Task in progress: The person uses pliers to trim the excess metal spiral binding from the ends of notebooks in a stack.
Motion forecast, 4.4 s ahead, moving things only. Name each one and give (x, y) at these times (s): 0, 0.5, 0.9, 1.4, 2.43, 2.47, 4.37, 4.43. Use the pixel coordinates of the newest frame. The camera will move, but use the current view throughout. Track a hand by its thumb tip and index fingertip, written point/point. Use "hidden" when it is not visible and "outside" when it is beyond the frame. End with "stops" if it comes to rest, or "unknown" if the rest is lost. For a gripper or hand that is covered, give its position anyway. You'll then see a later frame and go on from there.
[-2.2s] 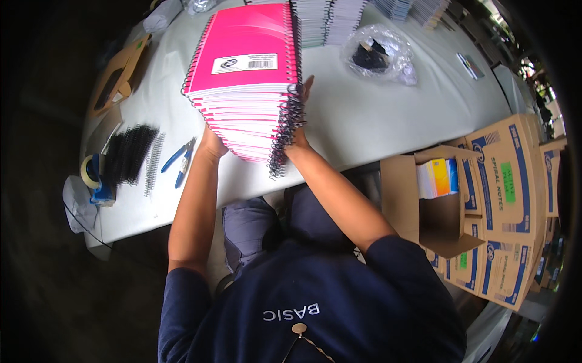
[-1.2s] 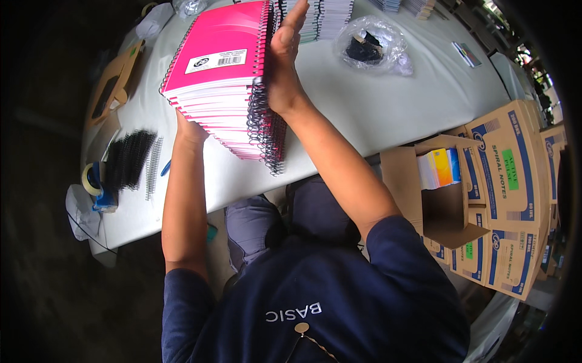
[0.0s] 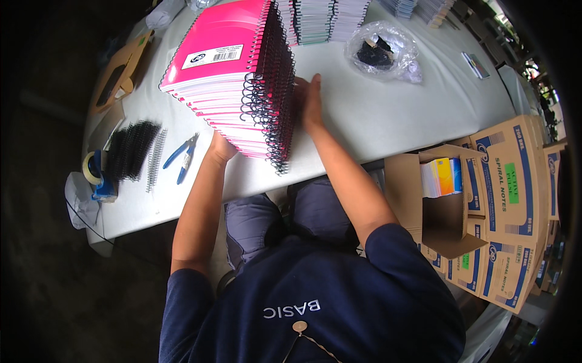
stack of pink spiral notebooks: (236, 80) (242, 82) (263, 75) (289, 78) (293, 75) stops
blue-handled cutting pliers: (185, 156) (185, 156) (185, 156) (185, 156) (216, 183) (228, 183) (266, 174) (265, 175)
left hand: (225, 107)/(247, 103) (204, 119)/(217, 110) (227, 147)/(239, 131) (227, 108)/(252, 107) (202, 179)/(222, 171) (213, 179)/(233, 171) (252, 164)/(282, 166) (252, 166)/(281, 168)
right hand: (317, 75)/(284, 80) (305, 70)/(276, 90) (327, 91)/(306, 91) (342, 135)/(327, 115) (241, 153)/(236, 139) (246, 152)/(240, 139) (247, 143)/(246, 141) (248, 142)/(246, 142)

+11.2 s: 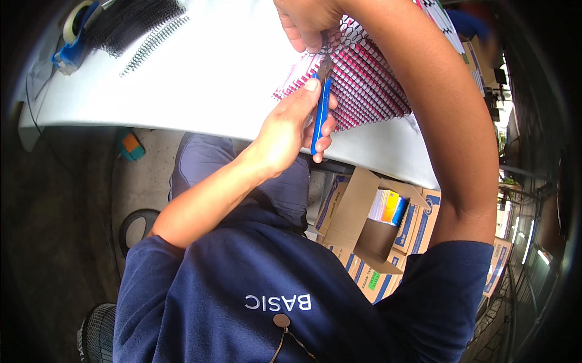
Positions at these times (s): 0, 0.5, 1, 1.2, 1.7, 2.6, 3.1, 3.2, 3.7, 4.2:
blue-handled cutting pliers: (320, 104) (321, 110) (248, 133) (239, 136) (303, 115) (392, 68) (386, 71) (385, 79) (375, 82) (369, 85)
left hand: (312, 80)/(338, 106) (306, 87)/(339, 115) (235, 114)/(265, 130) (232, 118)/(257, 136) (285, 89)/(327, 113) (379, 30)/(412, 81) (369, 36)/(408, 81) (373, 43)/(400, 83) (355, 45)/(394, 83) (349, 54)/(388, 87)

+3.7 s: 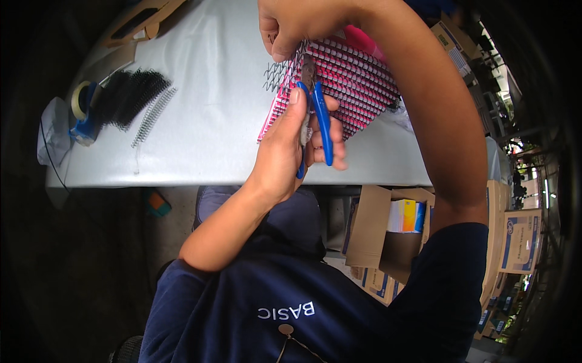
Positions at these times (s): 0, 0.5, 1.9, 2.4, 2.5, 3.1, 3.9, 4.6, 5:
blue-handled cutting pliers: (312, 109) (310, 113) (302, 119) (301, 126) (301, 126) (297, 132) (292, 135) (229, 181) (292, 119)
left hand: (281, 86)/(333, 102) (281, 95)/(331, 107) (278, 101)/(324, 112) (277, 111)/(321, 124) (278, 113)/(321, 128) (276, 116)/(318, 127) (270, 121)/(310, 138) (212, 167)/(241, 172) (262, 100)/(317, 109)

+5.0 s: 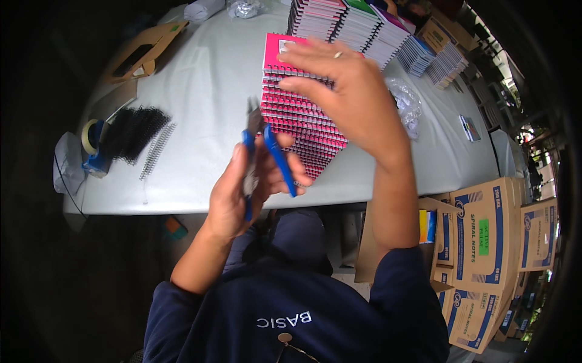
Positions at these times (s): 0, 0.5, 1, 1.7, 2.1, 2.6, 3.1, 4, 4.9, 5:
blue-handled cutting pliers: (262, 154) (266, 116) (254, 118) (257, 124) (263, 146) (263, 149) (267, 159) (264, 153) (261, 149) (261, 148)
left hand: (230, 142)/(289, 140) (271, 122)/(269, 122) (240, 123)/(279, 132) (263, 124)/(270, 129) (237, 128)/(285, 137) (243, 131)/(277, 143) (238, 139)/(296, 147) (244, 143)/(285, 155) (262, 152)/(267, 155) (265, 153)/(270, 156)
right hand: (299, 76)/(293, 55) (295, 87)/(288, 63) (293, 88)/(285, 63) (290, 87)/(284, 63) (302, 92)/(292, 64) (299, 102)/(287, 65) (303, 106)/(286, 65) (301, 106)/(284, 61) (297, 112)/(281, 61) (296, 110)/(280, 60)

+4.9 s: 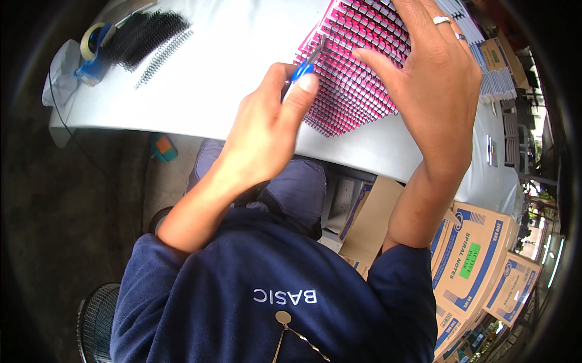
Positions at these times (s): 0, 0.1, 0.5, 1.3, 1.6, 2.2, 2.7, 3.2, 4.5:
blue-handled cutting pliers: (302, 73) (302, 72) (297, 96) (300, 96) (298, 102) (290, 88) (291, 81) (288, 93) (283, 117)
left hand: (306, 75)/(305, 83) (309, 77)/(306, 87) (265, 65)/(331, 95) (291, 77)/(316, 99) (284, 81)/(318, 100) (293, 90)/(299, 94) (283, 83)/(296, 93) (284, 92)/(298, 101) (263, 96)/(310, 114)
right hand: (372, 45)/outside (371, 42)/outside (373, 33)/outside (395, 24)/outside (392, 27)/outside (375, 51)/outside (365, 57)/outside (384, 59)/outside (387, 56)/outside

